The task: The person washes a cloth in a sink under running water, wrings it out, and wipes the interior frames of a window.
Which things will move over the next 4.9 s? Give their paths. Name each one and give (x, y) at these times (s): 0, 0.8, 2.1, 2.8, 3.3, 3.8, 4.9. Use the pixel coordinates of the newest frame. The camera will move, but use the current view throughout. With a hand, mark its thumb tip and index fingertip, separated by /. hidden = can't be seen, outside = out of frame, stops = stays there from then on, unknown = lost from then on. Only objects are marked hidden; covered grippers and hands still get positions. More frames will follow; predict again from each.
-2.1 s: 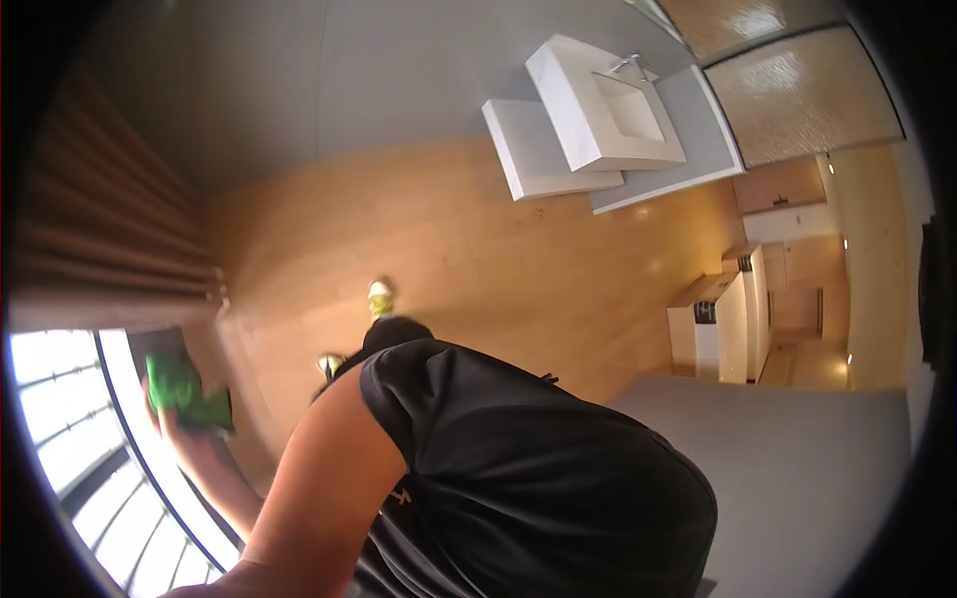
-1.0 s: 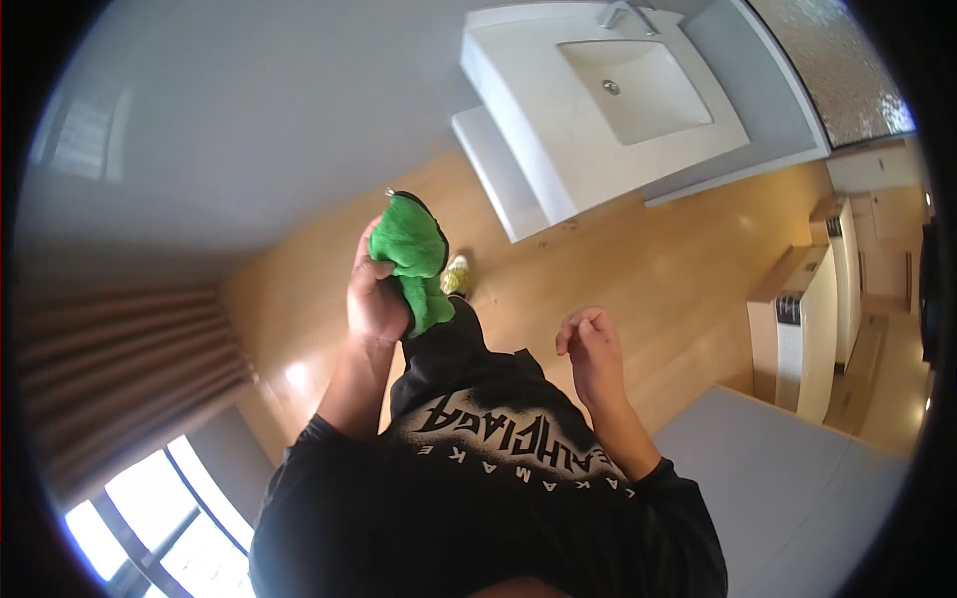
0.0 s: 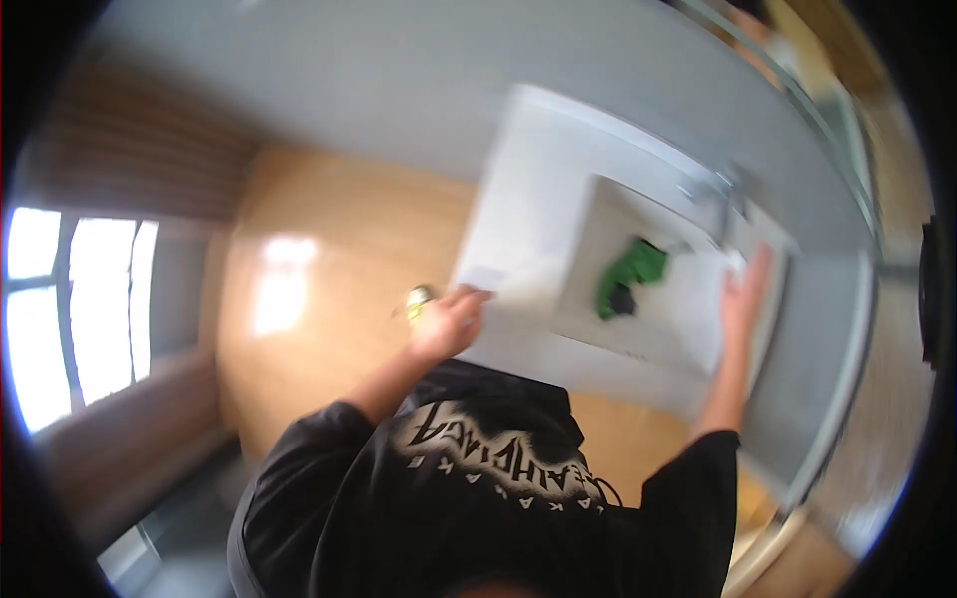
green and dark gray cloth: (631, 275) (631, 275) (670, 276) (675, 298) (651, 272) (654, 283) (642, 296)
chrome faucet handle: (733, 188) (743, 185) (760, 195) stops
left hand: (473, 307)/(486, 294) (425, 376)/(417, 360) (581, 340)/(591, 325) (636, 283)/(633, 272) (629, 273)/(636, 257) (642, 278)/(656, 268) (636, 261)/(632, 255)
right hand: (729, 269)/(760, 245) (756, 185)/(754, 171) (670, 274)/(672, 254) (683, 309)/(690, 297) (644, 291)/(659, 277) (647, 302)/(655, 292) (652, 283)/(639, 286)

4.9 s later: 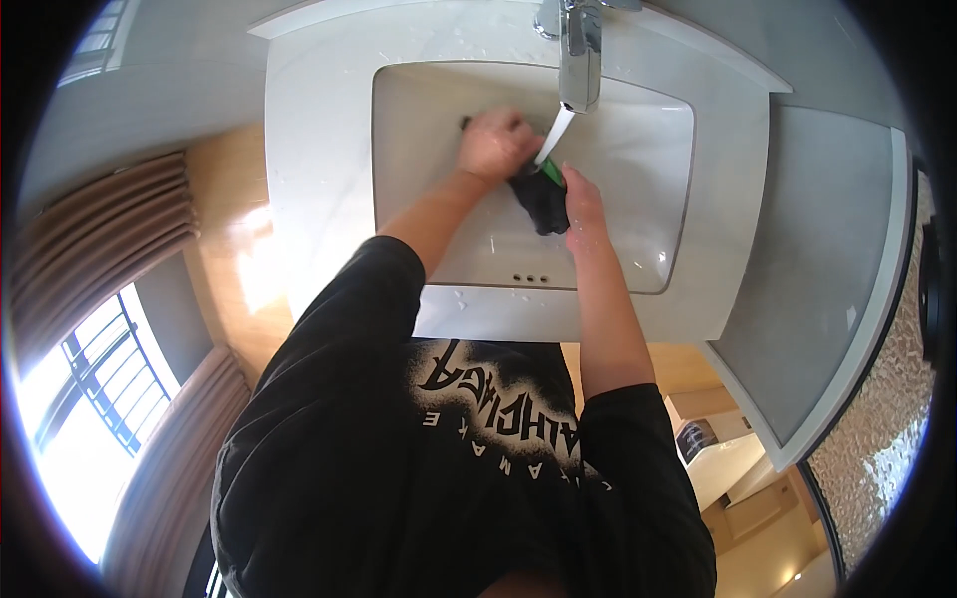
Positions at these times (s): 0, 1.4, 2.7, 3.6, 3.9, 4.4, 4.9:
green and dark gray cloth: (538, 191) (562, 173) (533, 184) (525, 176) (542, 151) (539, 189) (572, 174)
left hand: (532, 142)/(525, 136) (559, 169)/(554, 154) (546, 144)/(534, 129) (532, 142)/(518, 126) (530, 162)/(527, 139) (551, 164)/(537, 157) (577, 177)/(561, 170)
right hand: (565, 166)/(554, 171) (584, 164)/(553, 158) (556, 159)/(539, 159) (549, 164)/(534, 166) (561, 159)/(567, 160) (559, 154)/(538, 159) (591, 156)/(566, 155)

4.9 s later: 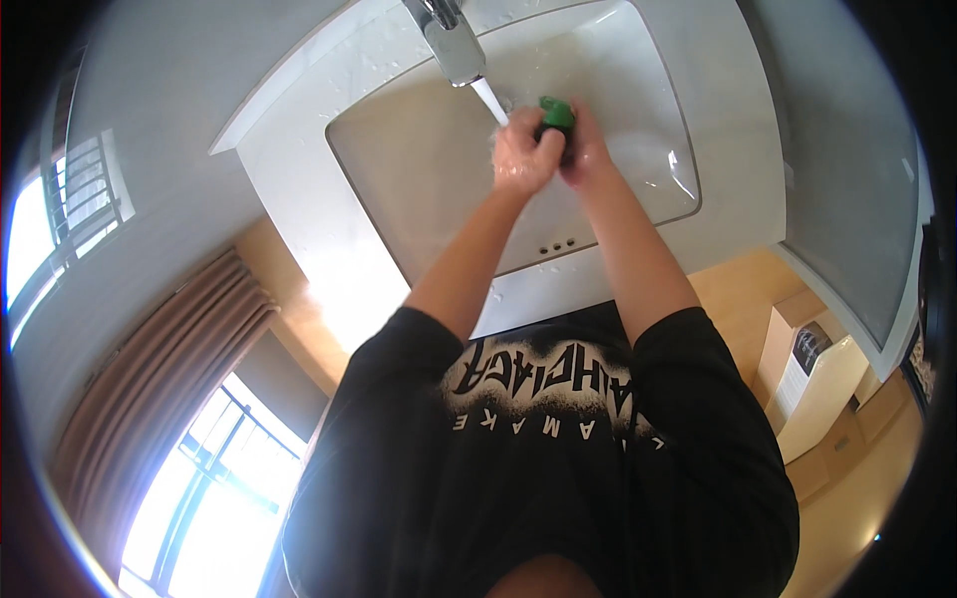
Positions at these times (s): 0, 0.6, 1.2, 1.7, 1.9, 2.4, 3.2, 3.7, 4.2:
green and dark gray cloth: (556, 123) (501, 124) (535, 154) (503, 162) (513, 178) (468, 192) (492, 161) (503, 146) (525, 134)
chrome faucet handle: (443, 10) (443, 10) (443, 10) (443, 10) outside outside stops
left hand: (557, 125)/(542, 125) (474, 102)/(463, 85) (541, 116)/(523, 115) (507, 173)/(484, 159) (509, 199)/(490, 184) (491, 193)/(448, 164) (486, 169)/(470, 142) (495, 173)/(458, 130) (542, 191)/(482, 113)
right hand: (566, 97)/(545, 107) (538, 117)/(534, 130) (536, 113)/(512, 119) outside outside (507, 175)/(478, 120) (511, 179)/(474, 117) (523, 154)/(506, 122) (517, 154)/(513, 79)

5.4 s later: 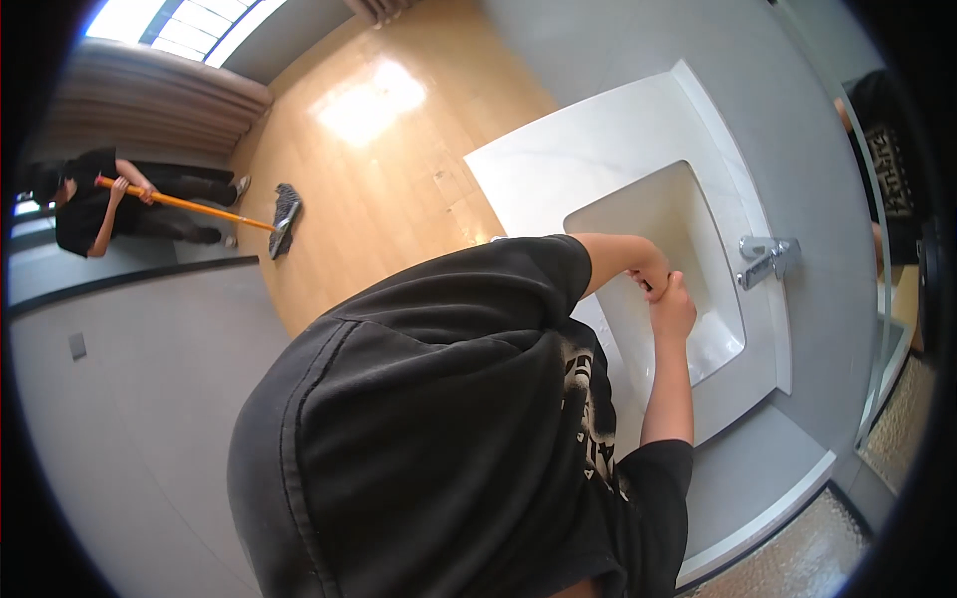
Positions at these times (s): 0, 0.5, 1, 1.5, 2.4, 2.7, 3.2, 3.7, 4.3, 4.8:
green and dark gray cloth: (649, 284) (662, 311) (663, 305) (664, 299) (702, 191) outside outside outside outside outside
left hand: (644, 299)/(639, 290) (663, 289)/(670, 289) (638, 294)/(638, 284) (648, 309)/(653, 295) (345, 112)/(347, 108) (337, 54)/(348, 54) outside outside outside outside/(163, 0)
right hand: (657, 284)/(673, 273) (649, 304)/(654, 306) (651, 290)/(661, 265) (660, 303)/(669, 305) (676, 173)/(685, 182) (458, 4)/outside outside outside outside outside

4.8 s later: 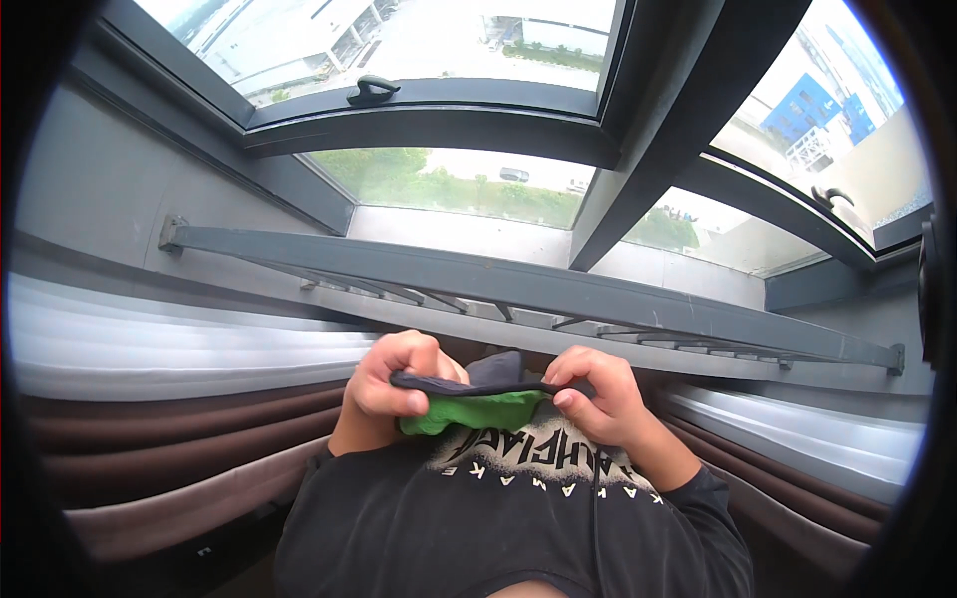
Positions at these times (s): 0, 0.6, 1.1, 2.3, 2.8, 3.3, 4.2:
green and dark gray cloth: (476, 398) (457, 128) (517, 113) (545, 139) (539, 133) (537, 135) (427, 136)
left hand: (416, 399)/(401, 379) (498, 14)/(509, 23) (516, 142)/(541, 93) (533, 154)/(562, 139) (521, 142)/(554, 125) (522, 143)/(543, 135) (417, 148)/(426, 140)
right hand: (550, 395)/(563, 385) (585, 394)/(586, 395) (628, 421)/(633, 423) (626, 408)/(634, 408) (626, 420)/(631, 423) (626, 413)/(629, 416) (654, 413)/(651, 415)

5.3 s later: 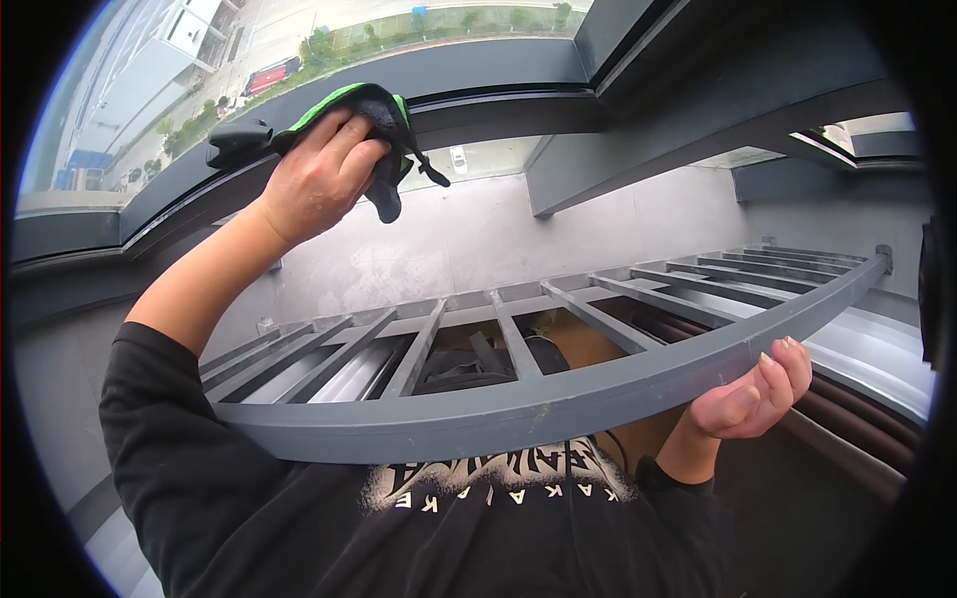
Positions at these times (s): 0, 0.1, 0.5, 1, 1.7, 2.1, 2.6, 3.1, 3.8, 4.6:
green and dark gray cloth: (371, 135) (422, 119) (569, 106) (366, 125) (279, 161) (165, 237) (251, 233) (129, 236) (215, 188) (202, 210)
left hand: (365, 166)/(381, 142) (415, 150)/(435, 129) (555, 124)/(571, 114) (324, 132)/(348, 113) (256, 186)/(259, 170) (158, 240)/(158, 228) (232, 247)/(232, 242) (127, 232)/(121, 209) (202, 180)/(185, 192) (168, 199)/(167, 212)
right hand: (751, 385)/(766, 355) (749, 388)/(765, 355) (743, 384)/(760, 354) (788, 455)/(798, 414) (613, 380)/(626, 357) (640, 393)/(637, 369) (637, 403)/(635, 381) (630, 412)/(630, 387) (654, 448)/(654, 419) (669, 430)/(663, 403)

